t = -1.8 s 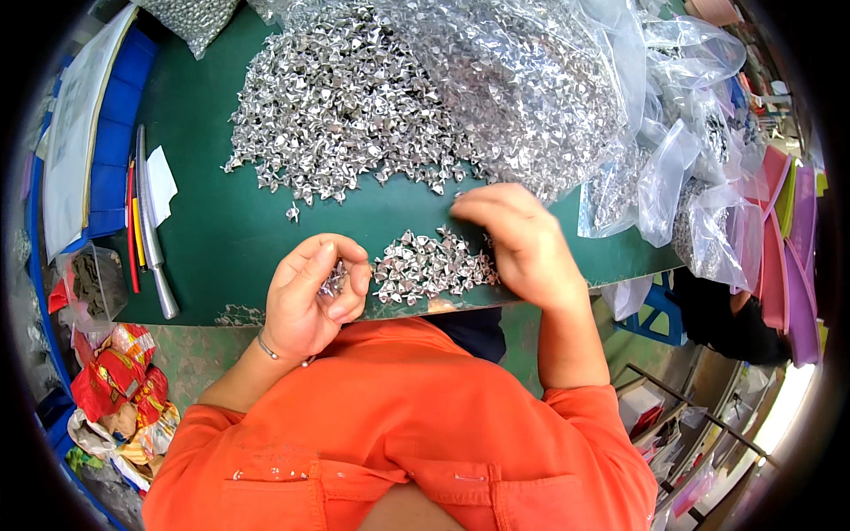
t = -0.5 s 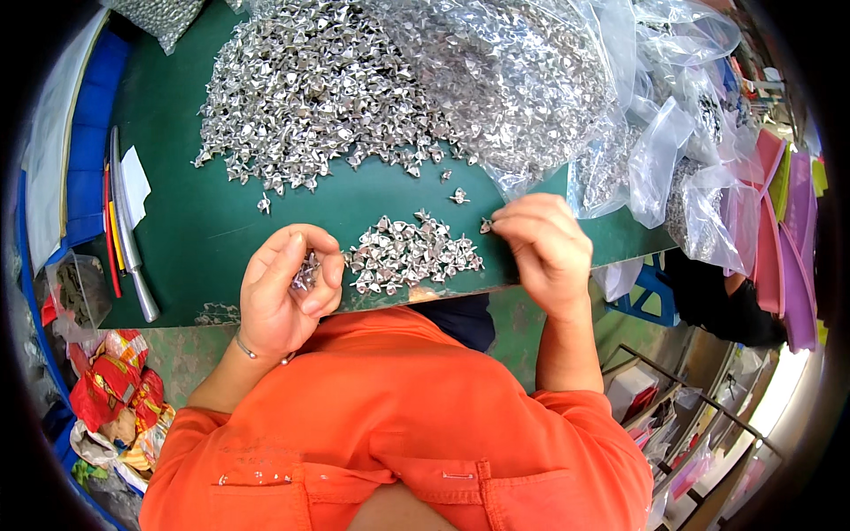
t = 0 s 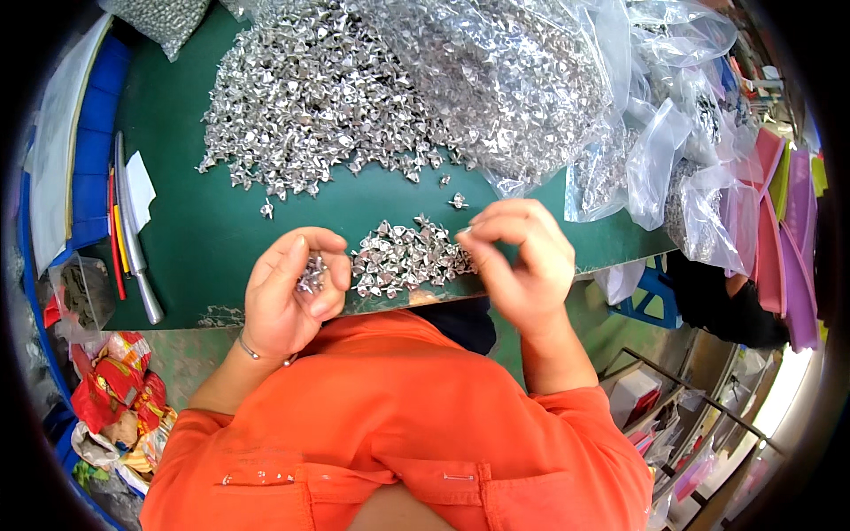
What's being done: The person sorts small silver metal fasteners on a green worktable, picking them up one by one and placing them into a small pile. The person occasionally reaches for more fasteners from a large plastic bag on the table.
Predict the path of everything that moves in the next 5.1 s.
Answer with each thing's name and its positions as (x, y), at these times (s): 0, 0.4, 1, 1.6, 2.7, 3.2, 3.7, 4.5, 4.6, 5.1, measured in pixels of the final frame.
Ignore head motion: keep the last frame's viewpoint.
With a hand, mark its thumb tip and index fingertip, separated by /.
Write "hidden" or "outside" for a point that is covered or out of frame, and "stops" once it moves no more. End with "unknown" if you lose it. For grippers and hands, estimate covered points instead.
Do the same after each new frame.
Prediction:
handful of silver fasteners: (312, 275) (314, 279) (296, 267) (306, 254) (339, 256) (323, 247) (321, 257) (327, 255) (324, 254) (335, 267)
left hand: (288, 231)/(338, 238) (308, 233)/(338, 256) (297, 217)/(325, 243) (314, 212)/(338, 236) (340, 204)/(387, 230) (324, 203)/(366, 219) (325, 216)/(357, 239) (332, 217)/(362, 241) (330, 217)/(359, 241) (342, 219)/(380, 253)
right hand: (456, 243)/(469, 233) (515, 191)/(511, 184) (489, 217)/(488, 211) (460, 206)/(456, 197) (410, 232)/(407, 222) (392, 219)/(397, 211) (497, 182)/(487, 170) (474, 191)/(479, 183) (459, 200)/(464, 190) (444, 203)/(424, 178)

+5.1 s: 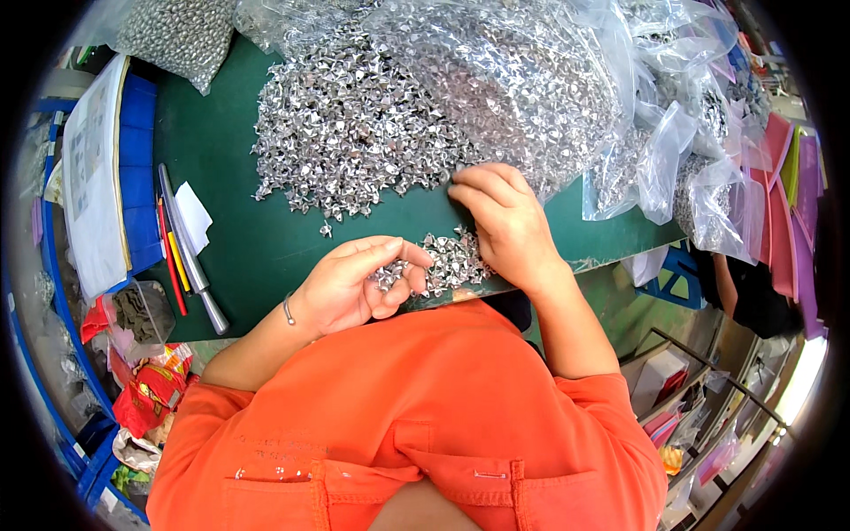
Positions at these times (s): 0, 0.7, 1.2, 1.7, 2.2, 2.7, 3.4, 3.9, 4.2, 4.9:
handful of silver fasteners: (388, 275) (378, 267) (378, 267) (372, 268) (375, 268) stops
left hand: (391, 234)/(425, 260) (379, 232)/(405, 254) stops
right hand: (476, 212)/(458, 194) (480, 216)/(481, 213) (478, 223)/(480, 215) (459, 207)/(458, 201) (490, 200)/(489, 193) (484, 211)/(465, 191) (489, 222)/(492, 213) (494, 225)/(499, 219) (498, 215)/(500, 209) (495, 217)/(496, 209)

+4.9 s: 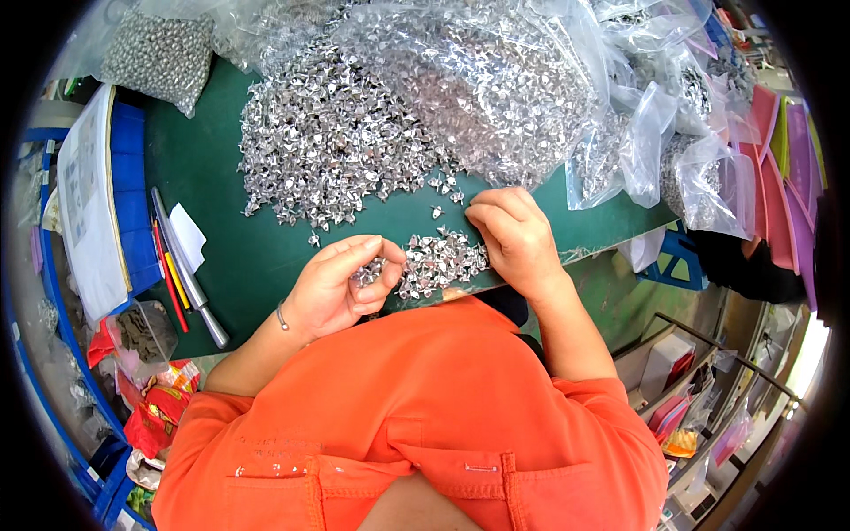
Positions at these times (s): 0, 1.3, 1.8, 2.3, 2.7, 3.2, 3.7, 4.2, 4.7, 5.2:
handful of silver fasteners: (368, 272) (374, 271) (366, 237) (362, 237) (359, 240) (380, 248) (362, 254) (367, 254) stops
left hand: (368, 237)/(395, 257) (378, 240)/(405, 249) (365, 210)/(386, 196) (365, 210)/(387, 199) (364, 213)/(387, 202) (381, 215)/(411, 213) (373, 218)/(401, 219) (376, 220)/(404, 221) (379, 222)/(406, 222) (382, 226)/(404, 218)
right hand: (479, 215)/(479, 207) (453, 208)/(453, 196) (466, 206)/(464, 198) (474, 220)/(470, 217) (479, 219)/(477, 213) (471, 224)/(471, 217) (484, 196)/(479, 187) (484, 222)/(481, 217) (528, 199)/(526, 195) (481, 225)/(483, 213)

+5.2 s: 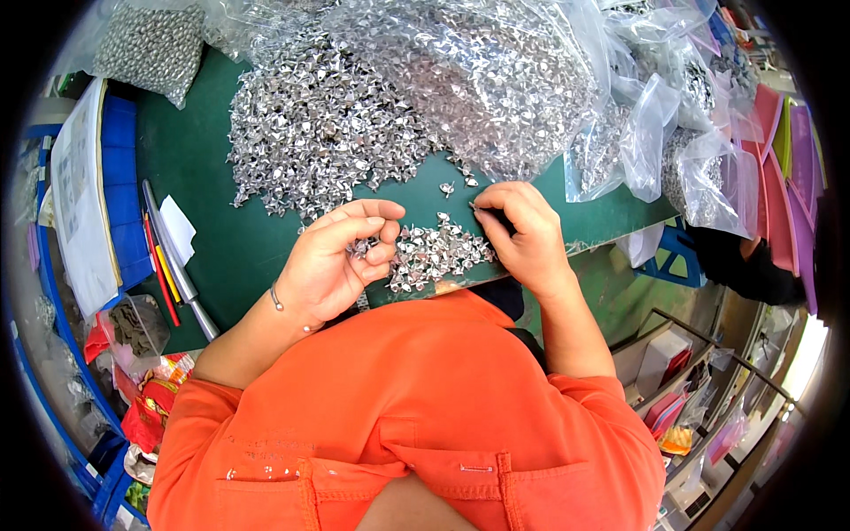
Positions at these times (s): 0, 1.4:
right hand: (477, 217)/(479, 205) (506, 197)/(501, 189)

